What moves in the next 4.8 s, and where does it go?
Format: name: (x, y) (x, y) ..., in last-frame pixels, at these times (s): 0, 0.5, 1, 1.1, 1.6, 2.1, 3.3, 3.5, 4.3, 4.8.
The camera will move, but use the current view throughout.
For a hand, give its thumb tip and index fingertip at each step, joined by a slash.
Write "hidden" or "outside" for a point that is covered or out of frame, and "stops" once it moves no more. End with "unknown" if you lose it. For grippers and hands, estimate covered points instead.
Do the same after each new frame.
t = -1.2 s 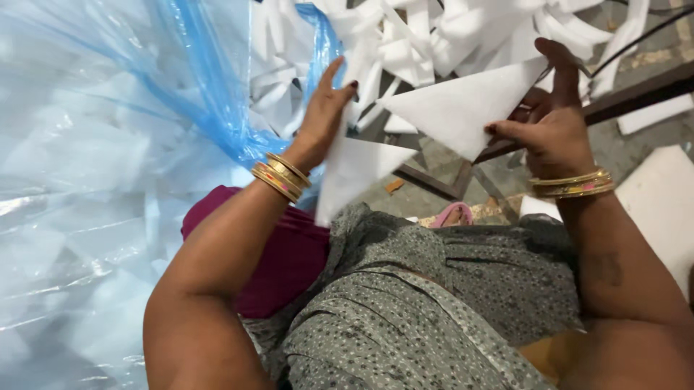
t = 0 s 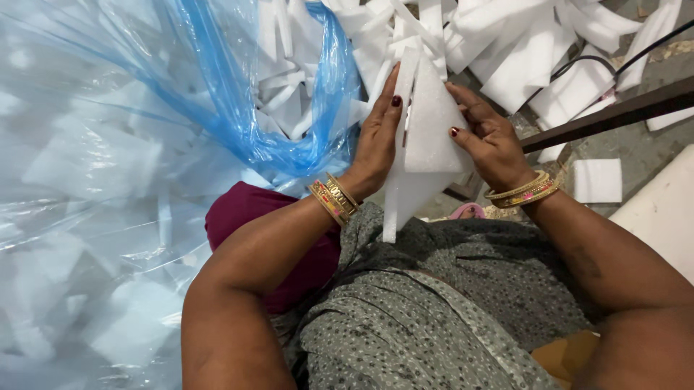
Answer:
white foam triangle: (410, 184) (426, 175) (470, 83) (479, 82) (470, 179) (434, 200) (418, 189) (418, 188) (414, 161) (422, 108)
white foam triangle: (434, 128) (450, 109) (518, 27) (525, 22) (504, 105) (454, 132) (454, 121) (452, 120) (449, 87) (465, 56)
left hand: (400, 99)/(399, 63) (417, 76)/(418, 49) outside outside (457, 65)/(452, 26) (422, 111)/(418, 68) (426, 158)/(414, 89) (425, 155)/(413, 87) (419, 142)/(407, 86) (424, 49)/(428, 50)
right hand: (452, 135)/(447, 88) (467, 107)/(462, 68) (536, 12)/outside (547, 7)/outside (531, 89)/(522, 43) (471, 128)/(463, 85) (467, 118)/(465, 79) (465, 120)/(460, 80) (451, 138)/(449, 106) (464, 94)/(471, 59)

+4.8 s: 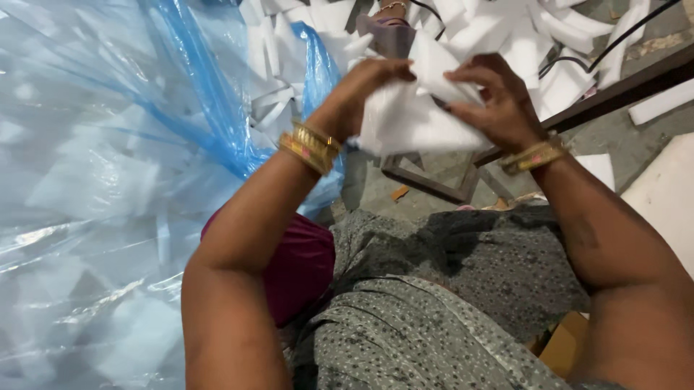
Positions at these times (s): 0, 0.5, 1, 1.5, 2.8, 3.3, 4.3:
white foam triangle: (407, 125) (427, 88) (404, 184) (389, 190) (418, 193) (429, 186) (434, 140)
white foam triangle: (445, 74) (470, 39) (421, 110) (427, 96) (442, 128) (452, 128) (470, 79)
left hand: (404, 70)/(410, 69) (429, 27)/(441, 25) (401, 167)/(387, 114) (369, 180)/(391, 133) (407, 170)/(400, 117) (427, 196)/(414, 116) (434, 123)/(431, 47)
right hand: (446, 111)/(450, 76) (466, 71)/(472, 37) (422, 158)/(417, 133) (504, 101)/(485, 87) (455, 130)/(438, 110) (463, 123)/(452, 101) (471, 73)/(460, 56)

